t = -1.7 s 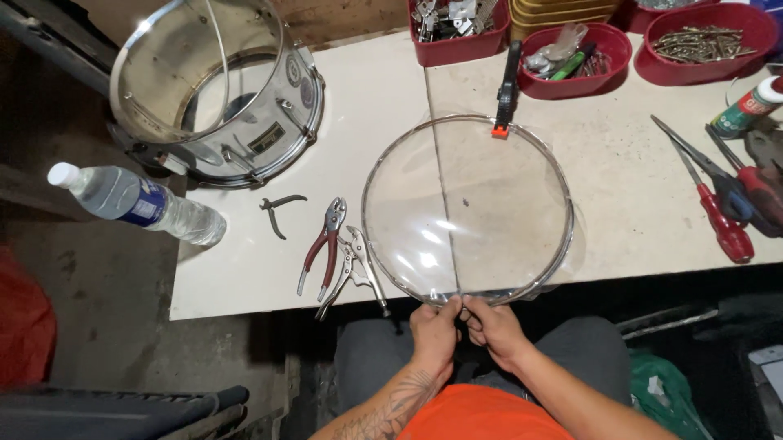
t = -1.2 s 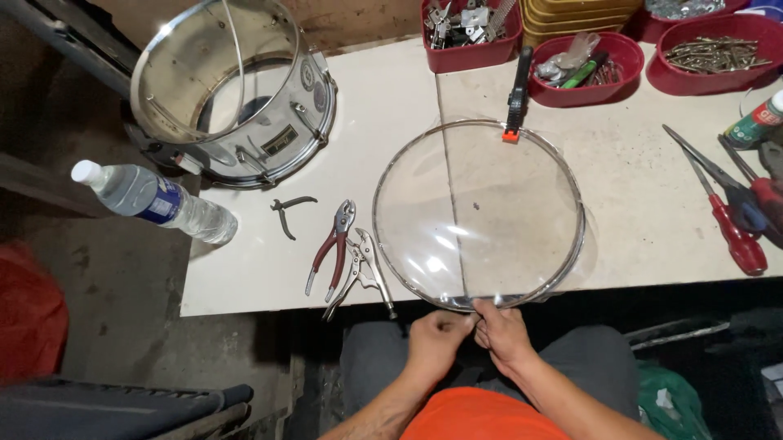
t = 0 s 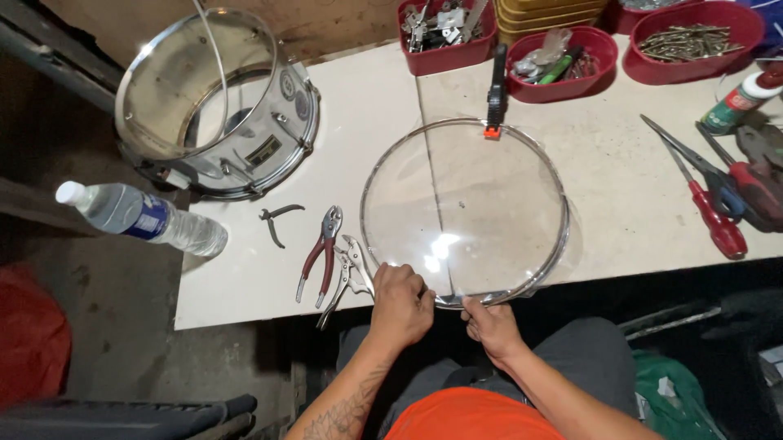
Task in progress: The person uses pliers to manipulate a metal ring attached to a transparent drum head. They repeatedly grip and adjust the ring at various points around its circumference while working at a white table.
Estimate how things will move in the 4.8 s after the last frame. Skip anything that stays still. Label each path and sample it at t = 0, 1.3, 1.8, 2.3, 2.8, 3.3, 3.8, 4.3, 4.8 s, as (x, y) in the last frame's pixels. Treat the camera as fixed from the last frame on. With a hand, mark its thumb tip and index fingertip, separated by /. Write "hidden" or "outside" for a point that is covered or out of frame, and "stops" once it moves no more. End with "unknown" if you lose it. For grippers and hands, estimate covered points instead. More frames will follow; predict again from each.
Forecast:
silver locking pliers: (351, 273) (351, 273) (353, 280) (355, 324) (425, 352) (424, 352) (426, 350) stops
left hand: (433, 293)/(419, 300) (400, 295)/(364, 276) (391, 321)/(337, 276) (374, 383)/(392, 336) (430, 401)/(433, 351) (425, 400)/(433, 354) (430, 395)/(429, 371) (429, 388)/(429, 376) (432, 383)/(421, 376)
right hand: (465, 299)/(470, 314) (459, 295)/(466, 312) (460, 294)/(467, 311) (460, 293)/(469, 309) (459, 293)/(468, 311) (460, 293)/(470, 311) (460, 293)/(469, 312) (459, 294)/(475, 312) (454, 361)/(469, 373)

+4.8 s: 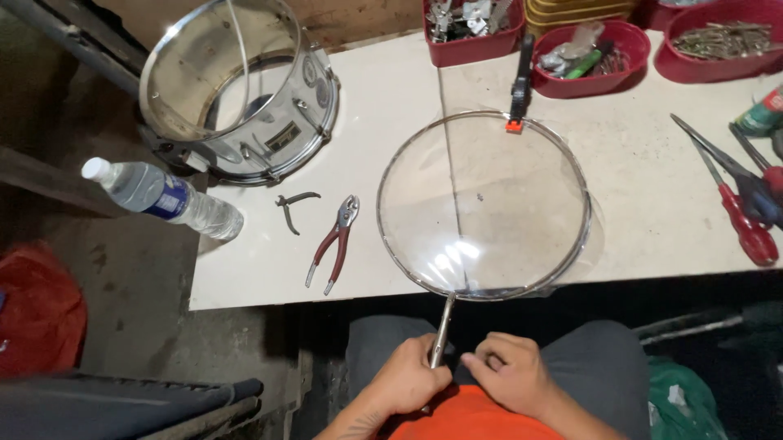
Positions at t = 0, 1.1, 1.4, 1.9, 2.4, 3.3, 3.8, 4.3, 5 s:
silver locking pliers: (442, 335) (452, 331) (452, 330) (457, 333) stops
red-handled slip-joint pliers: (338, 236) (338, 236) (339, 235) (356, 266) (392, 313) (395, 310) (404, 310) (406, 313) (415, 315)
left hand: (444, 374)/(432, 367) (381, 273)/(352, 255) (354, 268)/(334, 244) (364, 289)/(362, 275) (391, 347)/(412, 323) (393, 334)/(393, 338) (399, 338)/(418, 327) (400, 343)/(422, 327) (407, 348)/(428, 334)
right hand: (466, 355)/(480, 367) (423, 398)/(427, 394) (424, 394)/(429, 396) (429, 405)/(435, 404) (436, 409)/(442, 413) (436, 405)/(447, 413) (440, 405)/(445, 413) (438, 410)/(440, 411) (436, 407)/(439, 408)

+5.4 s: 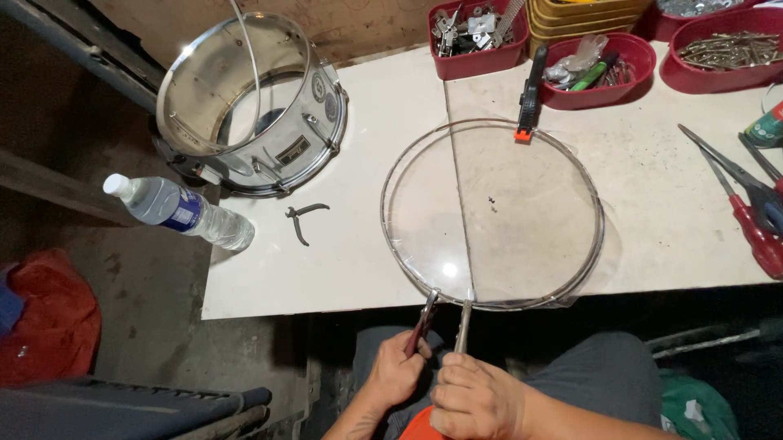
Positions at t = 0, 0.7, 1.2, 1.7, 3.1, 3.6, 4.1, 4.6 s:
red-handled slip-joint pliers: (421, 326) (425, 326) (430, 326) (417, 326) (408, 322) (422, 327) (428, 329) (364, 279)
left hand: (417, 361)/(425, 358) (419, 361)/(431, 358) (426, 353)/(430, 355) (413, 357)/(413, 361) (401, 355)/(399, 359) (412, 358)/(405, 365) (413, 366)/(417, 370) (365, 309)/(356, 288)
right hand: (434, 412)/(442, 415) (426, 404)/(430, 407) (427, 402)/(433, 407) (430, 404)/(432, 408) (429, 403)/(432, 406) (429, 402)/(428, 403) (428, 401)/(427, 401) (420, 396)/(413, 395)

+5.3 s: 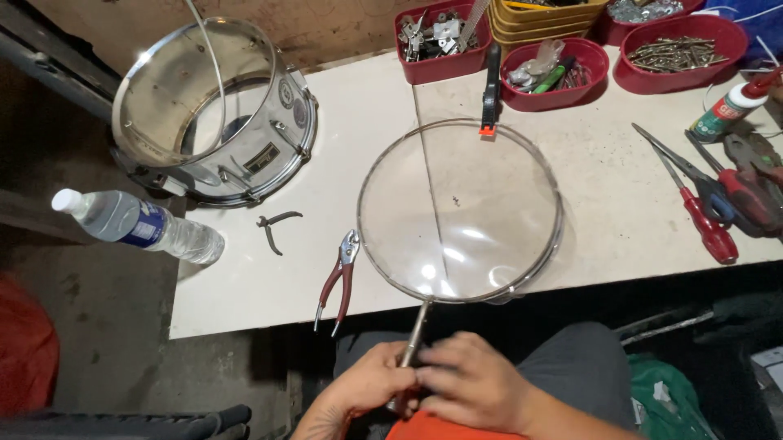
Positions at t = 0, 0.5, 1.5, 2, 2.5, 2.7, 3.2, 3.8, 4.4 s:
clear drum head with metal ring and attached clamp: (460, 210) (442, 232) (500, 229) (488, 232) (483, 224) (482, 221) (477, 214) (489, 215) (505, 221)
silver locking pliers: (412, 343) (368, 358) (404, 335) (395, 334) (395, 332) (394, 331) (394, 330) (415, 334) (421, 338)
red oval tub with green tool and small parts: (553, 75) (553, 75) (553, 75) (507, 109) (358, 127) (350, 88) (338, 80) stops
left hand: (415, 380)/(420, 374) (364, 404)/(379, 387) (392, 368)/(394, 362) (398, 360)/(378, 360) unknown
right hand: (428, 398)/(424, 377) (463, 334)/(458, 334) (515, 182)/(515, 175) (439, 140)/(472, 133) (344, 180)/(351, 167) (353, 162)/(348, 105) (455, 210)/(454, 208) (494, 316)/(488, 316) (498, 299)/(496, 329)

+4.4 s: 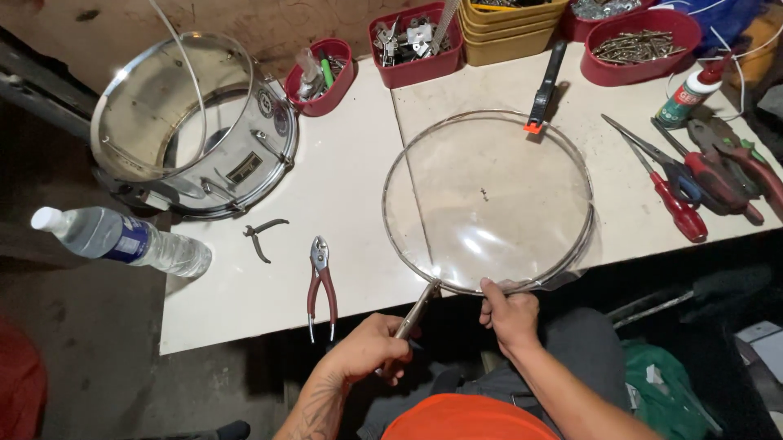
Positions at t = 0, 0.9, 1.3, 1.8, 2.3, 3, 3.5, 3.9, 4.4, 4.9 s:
silver locking pliers: (410, 321) (455, 338) (461, 337) (463, 337) (459, 337) (450, 314) (460, 318) (466, 326) (468, 330) (468, 332)
red-handled slip-joint pliers: (321, 279) (321, 279) (321, 279) (321, 279) (321, 279) (321, 279) (319, 268) (323, 286) (409, 322) (409, 318)
left hand: (407, 357)/(407, 346) (453, 385)/(461, 348) (463, 379)/(465, 365) (465, 377)/(458, 371) (465, 374)/(460, 371) (453, 335)/(446, 351) (368, 292)/(325, 268) (329, 301)/(322, 301) (409, 361)/(427, 341) (408, 349)/(428, 337)
right hand: (484, 281)/(484, 310) (485, 280)/(486, 297) (486, 281)/(484, 299) (484, 281)/(482, 302) (488, 292)/(479, 309) (437, 381)/(412, 381) (440, 383)/(441, 390) (444, 399)/(449, 401) (451, 409)/(451, 412) (452, 409)/(452, 416)

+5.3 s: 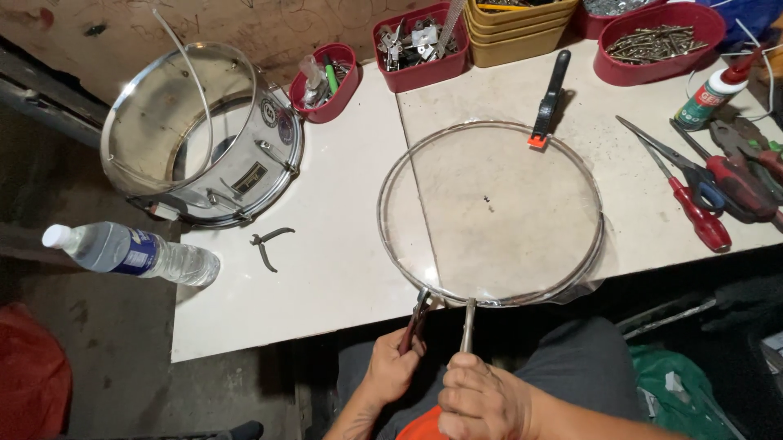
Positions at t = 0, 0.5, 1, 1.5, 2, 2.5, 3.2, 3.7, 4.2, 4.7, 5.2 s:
silver locking pliers: (466, 339) (460, 339) (457, 337) (454, 335) (452, 333) (450, 332) (455, 334) (456, 334) (453, 335) (440, 336) (415, 335)
red-handled slip-joint pliers: (414, 323) (414, 323) (417, 323) (421, 325) (426, 330) (430, 335) (414, 324) (402, 317) (372, 318) (344, 268) (344, 268)
left hand: (413, 355)/(413, 359) (414, 355)/(418, 357) (416, 355)/(423, 355) (419, 357)/(430, 353) (424, 362)/(433, 356) (441, 356)/(427, 366) (411, 352)/(401, 358) (399, 350)/(397, 353) (372, 346)/(373, 352) (419, 326)/(409, 358) (417, 365)/(423, 359)
right hand: (447, 417)/(449, 418) (437, 419)/(445, 418) (432, 419)/(439, 415) (430, 411)/(432, 410) (427, 403)/(428, 404) (424, 402)/(427, 404) (432, 401)/(435, 403) (433, 402)/(435, 406) (428, 398)/(430, 405) (430, 385)/(408, 385) (472, 335)/(473, 335)

